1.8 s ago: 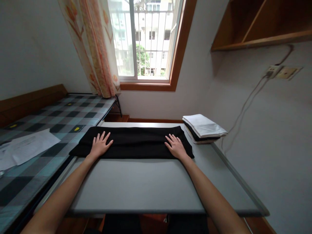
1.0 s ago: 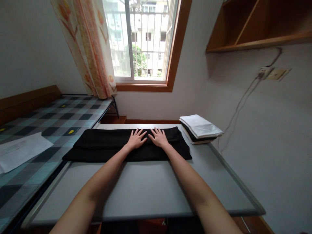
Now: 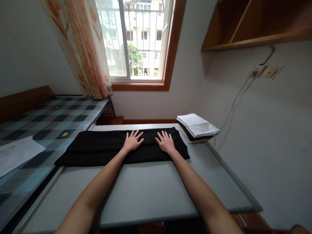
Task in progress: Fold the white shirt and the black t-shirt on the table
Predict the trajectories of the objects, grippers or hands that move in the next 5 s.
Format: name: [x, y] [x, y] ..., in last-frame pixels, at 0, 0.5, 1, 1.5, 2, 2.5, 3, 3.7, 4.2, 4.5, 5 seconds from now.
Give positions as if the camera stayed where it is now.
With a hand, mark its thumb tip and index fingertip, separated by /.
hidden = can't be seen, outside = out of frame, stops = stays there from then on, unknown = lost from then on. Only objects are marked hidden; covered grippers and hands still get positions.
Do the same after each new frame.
black t-shirt: [127, 147] [127, 147] [127, 147] [127, 147] [127, 147] [130, 146] [135, 146] [142, 146] stops
right hand: [155, 138]/[158, 132] [160, 138]/[162, 134] stops

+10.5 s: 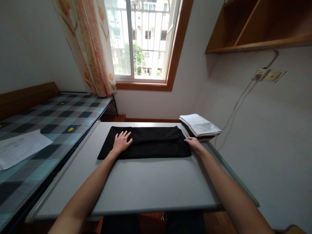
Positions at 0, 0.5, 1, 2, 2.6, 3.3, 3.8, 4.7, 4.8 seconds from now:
black t-shirt: [145, 142] [146, 143] [145, 142] [136, 142] [135, 142] stops
left hand: [132, 139]/[131, 132] [132, 139]/[131, 133] [160, 142]/[161, 134] [148, 130]/[147, 128] [160, 138]/[158, 127] [143, 141]/[142, 129] [144, 141]/[142, 130] [145, 143]/[143, 133] [144, 143]/[143, 133]
right hand: [183, 140]/[183, 142] [178, 137]/[177, 135] [179, 134]/[176, 131] [155, 132]/[154, 126] [157, 137]/[159, 131] [144, 141]/[146, 133] [146, 140]/[148, 133] [149, 141]/[151, 134] [149, 141]/[151, 134]

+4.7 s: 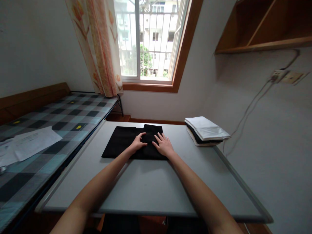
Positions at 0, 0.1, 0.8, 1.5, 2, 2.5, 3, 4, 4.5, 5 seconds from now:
left hand: [148, 144]/[146, 134] [148, 144]/[146, 134] [154, 151]/[154, 141] [152, 159]/[157, 155] [153, 155]/[153, 155] [155, 154]/[154, 150] [155, 155]/[155, 143] [147, 126]/[147, 124] [148, 124]/[148, 126] [148, 127]/[147, 127]
right hand: [152, 142]/[154, 135] [152, 142]/[154, 135] [147, 132]/[148, 128] [144, 125]/[145, 125] [144, 124]/[146, 128] [147, 125]/[147, 124] [150, 134]/[150, 129] [157, 151]/[156, 140] [157, 154]/[154, 143] [157, 154]/[154, 143]

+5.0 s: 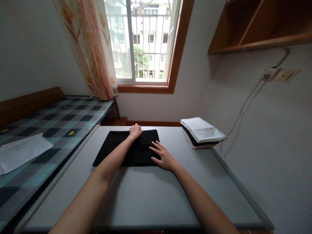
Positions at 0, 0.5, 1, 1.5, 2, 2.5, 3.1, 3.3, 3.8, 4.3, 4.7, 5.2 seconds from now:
black t-shirt: [130, 148] [130, 148] [130, 148] [130, 148] [130, 148] [130, 148] [131, 148] [131, 149] [131, 148] [144, 147] stops
left hand: [143, 130]/[142, 130] [148, 135]/[147, 131] [150, 142]/[150, 136] [151, 142]/[150, 136] unknown

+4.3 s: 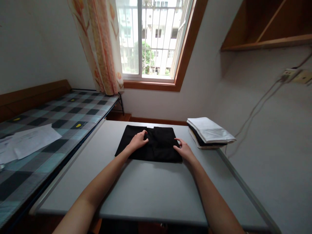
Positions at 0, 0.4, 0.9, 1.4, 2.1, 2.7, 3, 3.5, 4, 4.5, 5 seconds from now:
left hand: [147, 139]/[147, 135] [146, 142]/[146, 135] [147, 140]/[149, 136] [149, 141]/[150, 138] [150, 141]/[150, 137] [150, 140]/[151, 136] [151, 137]/[150, 133] [152, 141]/[153, 137] [159, 161]/[160, 154] [160, 158]/[161, 154] [156, 160]/[161, 156]
right hand: [175, 146]/[174, 140] [159, 149]/[159, 138] unknown

